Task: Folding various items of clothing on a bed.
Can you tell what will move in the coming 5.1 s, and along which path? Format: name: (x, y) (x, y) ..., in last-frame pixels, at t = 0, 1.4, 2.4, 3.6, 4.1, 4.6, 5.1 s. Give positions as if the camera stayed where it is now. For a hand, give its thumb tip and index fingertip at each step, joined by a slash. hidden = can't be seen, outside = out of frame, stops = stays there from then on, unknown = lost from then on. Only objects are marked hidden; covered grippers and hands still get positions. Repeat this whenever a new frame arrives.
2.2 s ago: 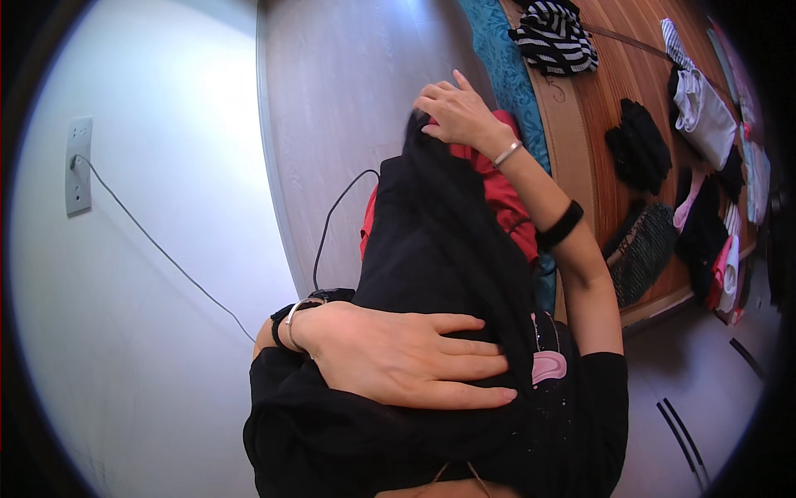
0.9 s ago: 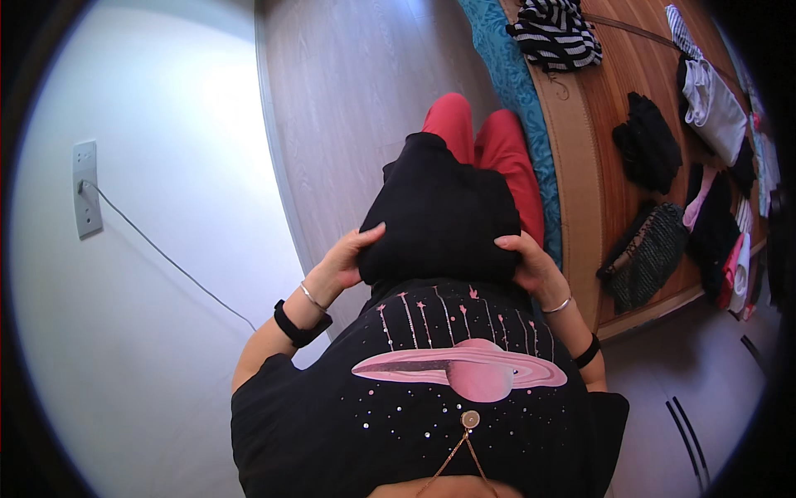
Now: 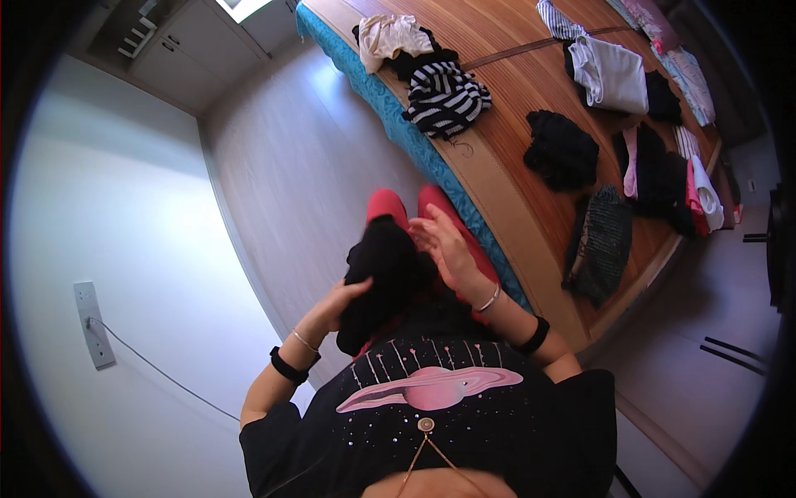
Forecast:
black garment: (379, 276) (372, 226) (374, 228) (417, 218) (405, 220) (453, 209) (533, 210)
left hand: (375, 278)/(380, 280) (397, 256)/(404, 269) (328, 232)/(347, 228) (365, 189)/(402, 186) (376, 198)/(391, 184) (438, 201)/(462, 196) (486, 160)/(490, 180)
right hand: (425, 225)/(420, 212) (393, 237)/(395, 243) (352, 272)/(346, 256) (424, 209)/(405, 193) (413, 197)/(416, 175) (483, 236)/(493, 208) (560, 218)/(577, 187)

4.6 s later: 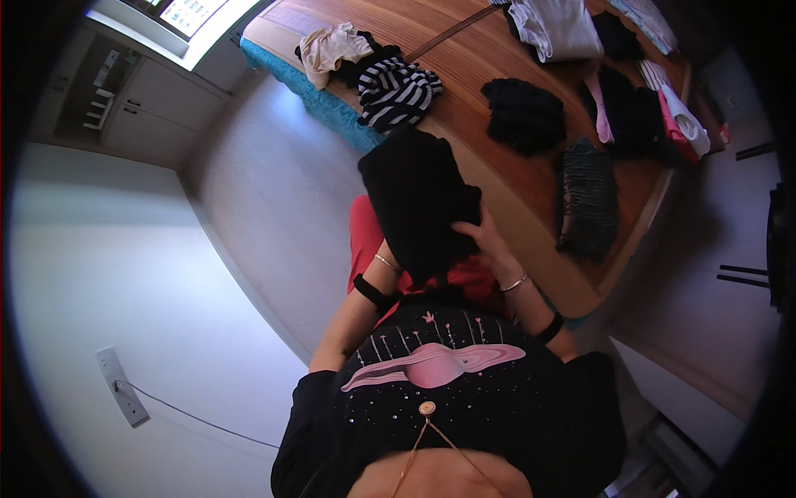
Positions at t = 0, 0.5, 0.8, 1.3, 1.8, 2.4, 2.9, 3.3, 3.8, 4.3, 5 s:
black garment: (419, 202) (503, 181) (511, 184) stops
black and white striped knit top: (398, 93) (398, 93) (398, 93) (389, 86) (326, 152) (283, 164) (307, 115) (356, 115) (259, 111) (264, 154) (245, 172)
left hand: (404, 197)/(427, 186) (446, 144)/(458, 161) (413, 129)/(388, 108) (390, 111)/(389, 103) (329, 101)/(337, 102) (271, 189)/(276, 161) (321, 159)/(315, 113) (256, 159)/(254, 138) (135, 135)/(137, 127) (110, 156)/(118, 142) (125, 151)/(130, 148)
right hand: (455, 220)/(461, 190) (534, 182)/(544, 146) (483, 210)/(498, 172) (492, 211)/(496, 179) (373, 129)/(356, 64) outside outside unknown

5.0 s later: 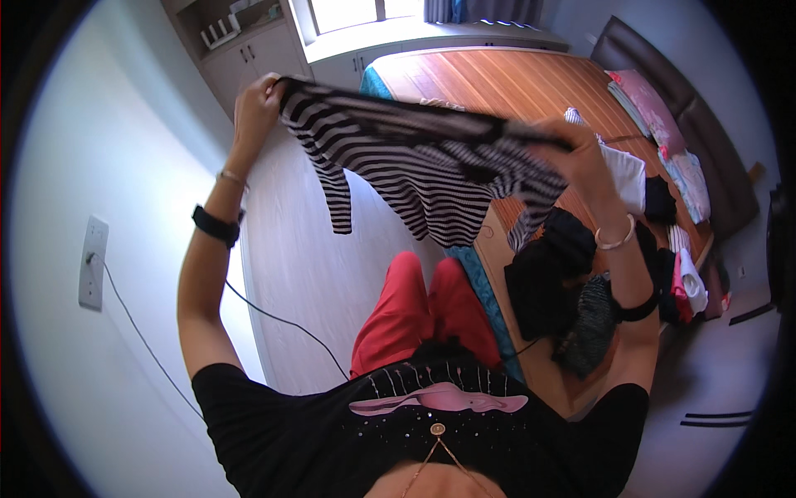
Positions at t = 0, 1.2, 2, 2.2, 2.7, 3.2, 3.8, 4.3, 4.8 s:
black and white striped knit top: (423, 168) (385, 208) (321, 196) (317, 206) (339, 176) (348, 166) (388, 243) (403, 319) (412, 321)
left hand: (286, 80)/(287, 82) (352, 104)/(366, 111) (213, 103)/(264, 86) (221, 100)/(265, 81) (249, 76)/(308, 64) (299, 92)/(301, 93) (327, 262)/(329, 257) (399, 337)/(411, 357) (415, 372)/(427, 366)
right hand: (530, 149)/(524, 136) (393, 187)/(433, 141) (409, 274)/(411, 265) (405, 273)/(403, 265) (408, 282)/(401, 275) (527, 185)/(526, 176) (597, 241)/(589, 234) (555, 263)/(548, 259) (427, 215)/(424, 215)

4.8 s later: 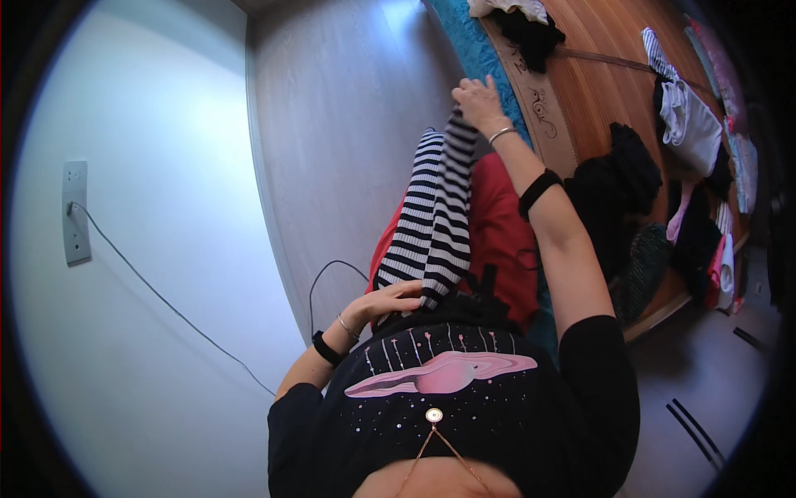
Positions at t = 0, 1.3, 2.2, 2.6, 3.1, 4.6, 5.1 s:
black and white striped knit top: (429, 230) (439, 238) (451, 218) (457, 214) (554, 268) (613, 199) (606, 89)
left hand: (424, 302)/(440, 292) (360, 272)/(375, 272) (394, 199)/(386, 181) (418, 218)/(403, 193) (448, 207)/(470, 208) (556, 176)/(557, 170) (557, 109)/(551, 101)
right hand: (462, 93)/(459, 93) (433, 258)/(420, 249) (444, 216)/(441, 196) (444, 207)/(437, 206) (504, 237)/(499, 197) (565, 210)/(570, 196) (573, 141)/(590, 144)

